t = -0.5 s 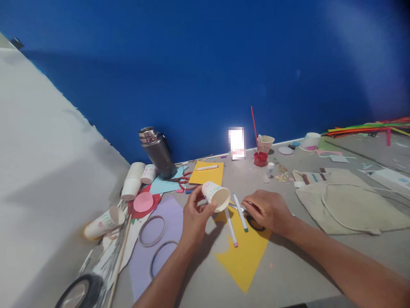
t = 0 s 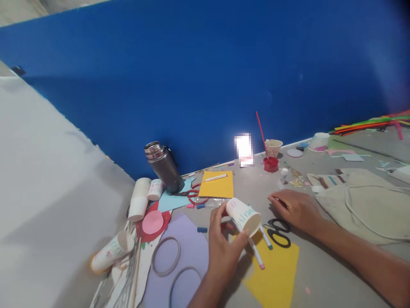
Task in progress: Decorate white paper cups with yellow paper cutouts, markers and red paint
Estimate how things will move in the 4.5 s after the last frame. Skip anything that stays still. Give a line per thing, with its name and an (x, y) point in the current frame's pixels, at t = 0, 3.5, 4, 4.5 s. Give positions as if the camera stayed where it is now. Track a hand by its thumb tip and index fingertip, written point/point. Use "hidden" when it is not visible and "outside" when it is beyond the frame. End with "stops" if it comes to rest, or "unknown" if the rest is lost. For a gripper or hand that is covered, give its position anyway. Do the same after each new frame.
white paper cup with marker drawings: (243, 216) (238, 187) (238, 183) (227, 177)

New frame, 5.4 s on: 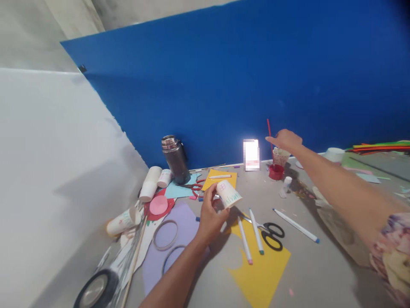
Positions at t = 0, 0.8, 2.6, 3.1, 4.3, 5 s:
white paper cup with marker drawings: (228, 194) (229, 200) (231, 205) (228, 205) (237, 203) (242, 210)
long red paintbrush: (271, 142) (316, 154) (314, 159) (316, 159) (289, 182) (289, 185)
left hand: (226, 208)/(218, 184) (232, 209)/(220, 189) (233, 213)/(223, 191) (232, 211)/(221, 191) (236, 217)/(225, 190) (237, 225)/(232, 195)
right hand: (265, 139)/(275, 142) (300, 156)/(293, 162) (292, 162)/(296, 170) (296, 162)/(295, 168) (280, 180)/(279, 183) (279, 183)/(282, 190)

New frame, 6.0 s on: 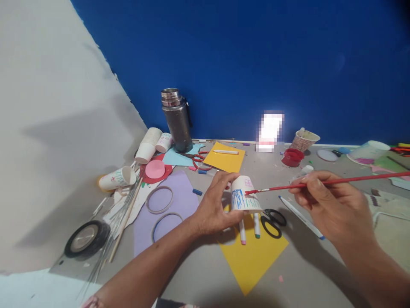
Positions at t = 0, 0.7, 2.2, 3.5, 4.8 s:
long red paintbrush: (327, 182) (329, 182) (338, 179) (343, 178) (345, 177)
right hand: (307, 179)/(302, 182) (309, 181)/(305, 183) (316, 174)/(313, 181) (315, 176)/(313, 181) (319, 176)/(314, 180)

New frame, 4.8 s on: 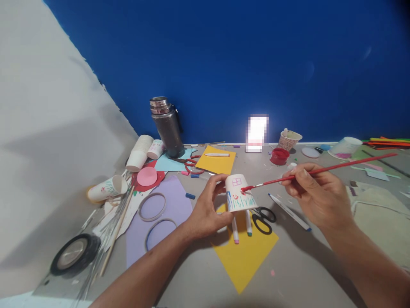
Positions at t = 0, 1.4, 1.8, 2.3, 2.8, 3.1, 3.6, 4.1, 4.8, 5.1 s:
long red paintbrush: (317, 171) (320, 171) (322, 171) (326, 171) (324, 171) (322, 172) (331, 170) stops
right hand: (295, 172)/(293, 176) (298, 171)/(295, 176) (296, 172)/(295, 177) (297, 172)/(294, 177) (297, 172)/(295, 177) (294, 173)/(292, 177) (303, 170)/(299, 174) (306, 168)/(302, 172) stops

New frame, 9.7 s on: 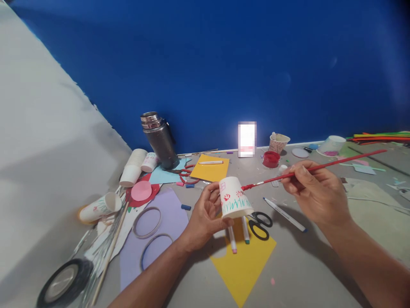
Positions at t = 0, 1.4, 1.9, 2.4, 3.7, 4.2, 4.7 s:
white paper cup with marker drawings: (234, 198) (234, 196) (233, 196) (236, 201) (222, 196) (226, 200) (227, 200)
long red paintbrush: (313, 169) (313, 169) (309, 170) (308, 210) (293, 180) (286, 189) hidden
left hand: (235, 223)/(223, 186) (235, 220)/(222, 185) (235, 221)/(221, 185) (236, 228)/(225, 186) (227, 212)/(218, 184) (229, 217)/(223, 186) (228, 219)/(224, 188)
right hand: (295, 167)/(292, 173) (296, 167)/(293, 174) (292, 169)/(289, 175) (264, 198)/(260, 173) (289, 176)/(278, 179) (280, 186)/(273, 189) unknown

